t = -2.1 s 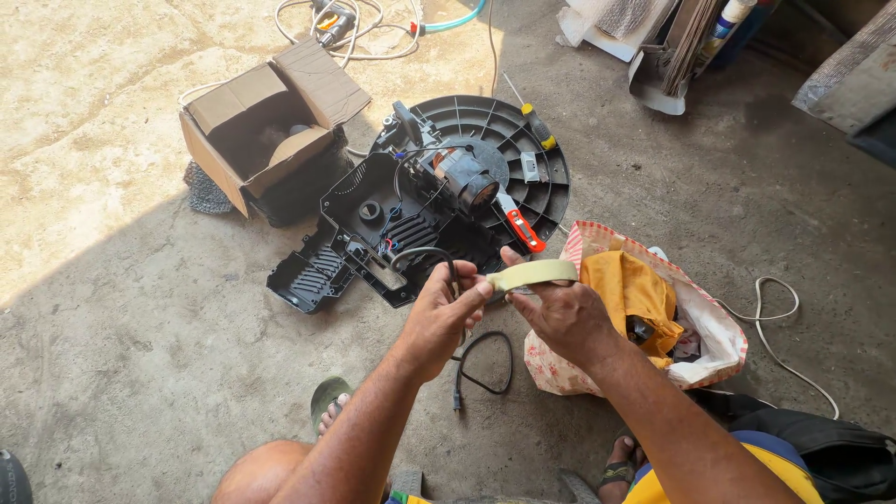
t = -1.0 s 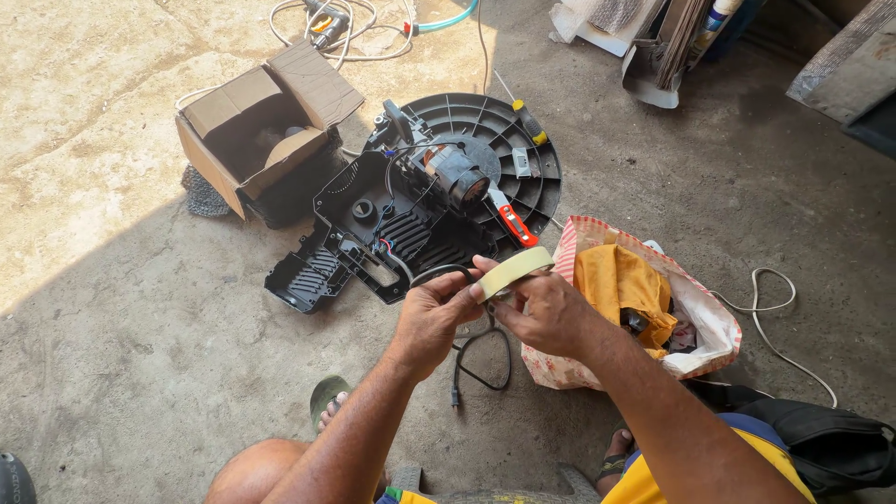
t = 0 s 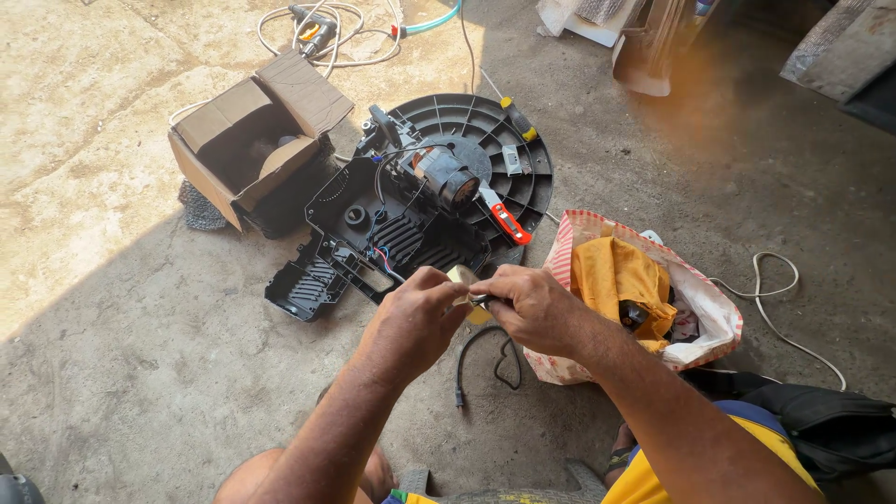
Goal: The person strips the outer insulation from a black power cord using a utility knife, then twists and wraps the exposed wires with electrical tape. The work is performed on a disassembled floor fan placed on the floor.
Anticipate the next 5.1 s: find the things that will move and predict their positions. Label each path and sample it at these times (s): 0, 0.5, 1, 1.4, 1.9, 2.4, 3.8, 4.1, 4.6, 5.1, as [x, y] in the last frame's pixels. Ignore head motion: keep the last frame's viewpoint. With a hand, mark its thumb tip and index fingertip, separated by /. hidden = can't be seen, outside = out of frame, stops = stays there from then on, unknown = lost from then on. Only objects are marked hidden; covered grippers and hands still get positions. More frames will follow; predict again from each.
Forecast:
roll of cream masking tape: [469, 294] [482, 322] [503, 273] [483, 264] [470, 264] [511, 282] [480, 266] [471, 271] [473, 300] [478, 328]
left hand: [472, 308]/[468, 295] [454, 296]/[450, 306] [466, 301]/[474, 298] [467, 308]/[464, 300] [460, 290]/[464, 282] [463, 303]/[465, 299] [460, 300]/[452, 291] [460, 305]/[460, 271] [472, 316]/[467, 266] [476, 305]/[474, 287]
right hand: [485, 302]/[472, 289] [471, 315]/[489, 314] [550, 251]/[504, 252] [497, 252]/[492, 268] [478, 308]/[477, 283] [533, 245]/[507, 261] [500, 273]/[475, 259] [488, 300]/[474, 293] [495, 287]/[482, 281] [488, 286]/[475, 283]

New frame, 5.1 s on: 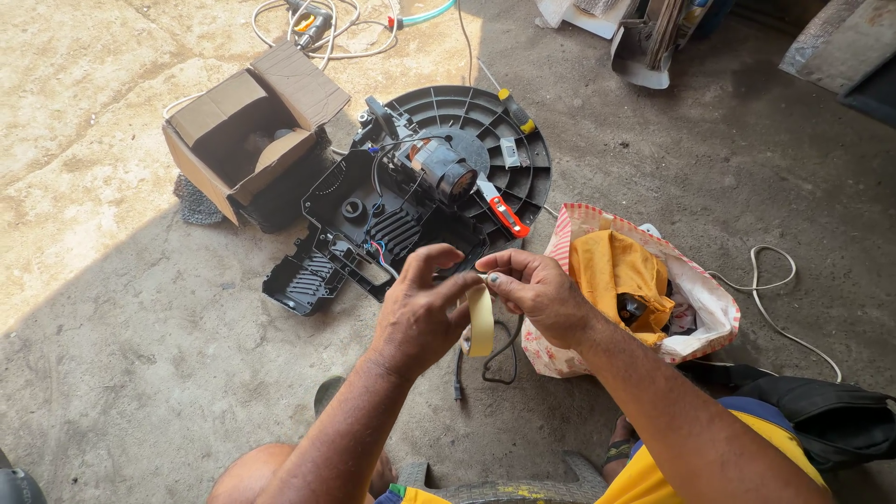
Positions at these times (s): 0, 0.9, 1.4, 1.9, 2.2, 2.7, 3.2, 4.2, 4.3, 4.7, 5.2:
roll of cream masking tape: [479, 321] [443, 263] [446, 268] [466, 282] [469, 300] [441, 299] [461, 300] [470, 302] [479, 302] [498, 321] hidden
black power cord: [482, 277] [477, 288] [482, 292] [486, 272] [490, 260] [477, 289] [478, 274] [454, 260] [455, 272] [460, 266] [439, 259]
left hand: [477, 297]/[475, 279] [444, 289]/[439, 263] [457, 317]/[465, 251] [466, 310]/[452, 264] [493, 340]/[465, 253] [420, 280]/[422, 257] [462, 264]/[438, 228] [445, 260]/[453, 267] [446, 274]/[454, 279] [452, 271]/[457, 276] [447, 258]/[444, 249]
right hand: [489, 278]/[476, 276] [494, 283]/[477, 282] [489, 285]/[475, 289] [496, 272]/[487, 279] [502, 259]/[496, 264] [483, 291]/[484, 295] [488, 276]/[482, 281] [479, 321]/[473, 314] [489, 309]/[487, 303] [480, 305]/[463, 300] [454, 289]/[458, 287]

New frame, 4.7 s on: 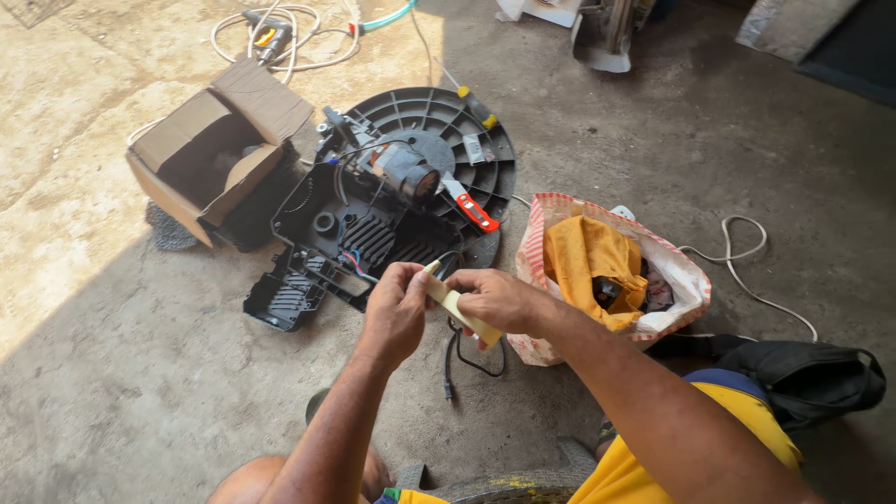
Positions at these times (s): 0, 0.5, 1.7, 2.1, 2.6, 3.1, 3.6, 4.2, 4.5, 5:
roll of cream masking tape: [473, 319] hidden [592, 284] [586, 303] hidden hidden hidden hidden [598, 262] [598, 262]
black power cord: [431, 267] [431, 254] [460, 249] [452, 260] [440, 279] [482, 279] [508, 292] [525, 272] [525, 269] [526, 253]
yellow cloth bag: [595, 266] [595, 266] [595, 266] [595, 266] [595, 266] [595, 266] [582, 257] [575, 265] [563, 270] [566, 263]
red and white striped tote bag: [608, 280] [608, 280] [608, 280] [608, 280] [608, 280] [608, 280] [608, 280] [589, 271] [584, 268] [579, 269]
left hand: [423, 273]/[429, 277] [418, 261]/[415, 251] [437, 287]/[432, 249] [424, 261]/[431, 263] [426, 267]/[435, 283] [463, 308]/[464, 284] [465, 308]/[438, 347] [476, 321]/[451, 342] [476, 324]/[452, 341] [483, 319]/[461, 332]
right hand: [453, 304]/[437, 302] [425, 291]/[429, 289] [590, 274]/[598, 263] [581, 307]/[593, 302] [450, 289]/[452, 290] [465, 298]/[462, 305] [580, 277]/[593, 290] [525, 313]/[536, 299] [494, 320]/[497, 319] [543, 251]/[537, 251]

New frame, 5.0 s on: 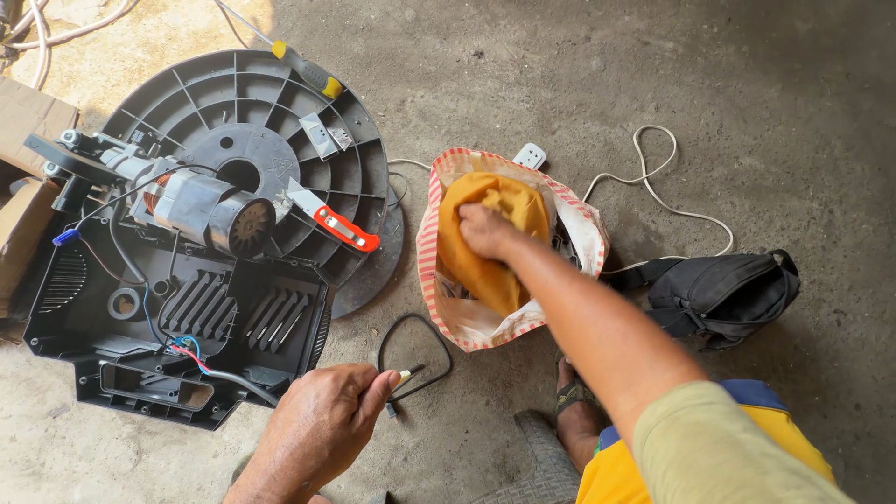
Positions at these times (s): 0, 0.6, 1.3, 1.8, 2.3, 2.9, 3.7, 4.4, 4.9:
black power cord: [400, 378] [386, 350] [388, 339] [378, 293] stops
yellow cloth bag: [493, 235] [496, 225] [484, 228] [486, 224] [485, 226] [479, 218] [498, 314] stops
red and white striped tote bag: [507, 255] [499, 243] [499, 243] [499, 243] [497, 243] [492, 239] [515, 355] stops
roll of black electrical tape: hidden hidden hidden hidden hidden hidden [389, 401] [370, 424] [370, 416]
left hand: [396, 378]/[373, 397] [384, 375]/[365, 396] [384, 377]/[371, 391] [391, 360]/[362, 308] [471, 282]/[472, 234] [475, 312]/[455, 279] [359, 381]/[412, 376] [335, 440]/[338, 427] [342, 434]/[345, 413]
right hand: [465, 221]/[458, 220] [537, 221]/[519, 210] [464, 196]/[458, 195] [454, 192]/[454, 185] [505, 202]/[499, 191] [522, 225]/[525, 214] [395, 460]/[365, 425] [375, 456]/[378, 430] [376, 453]/[369, 424]

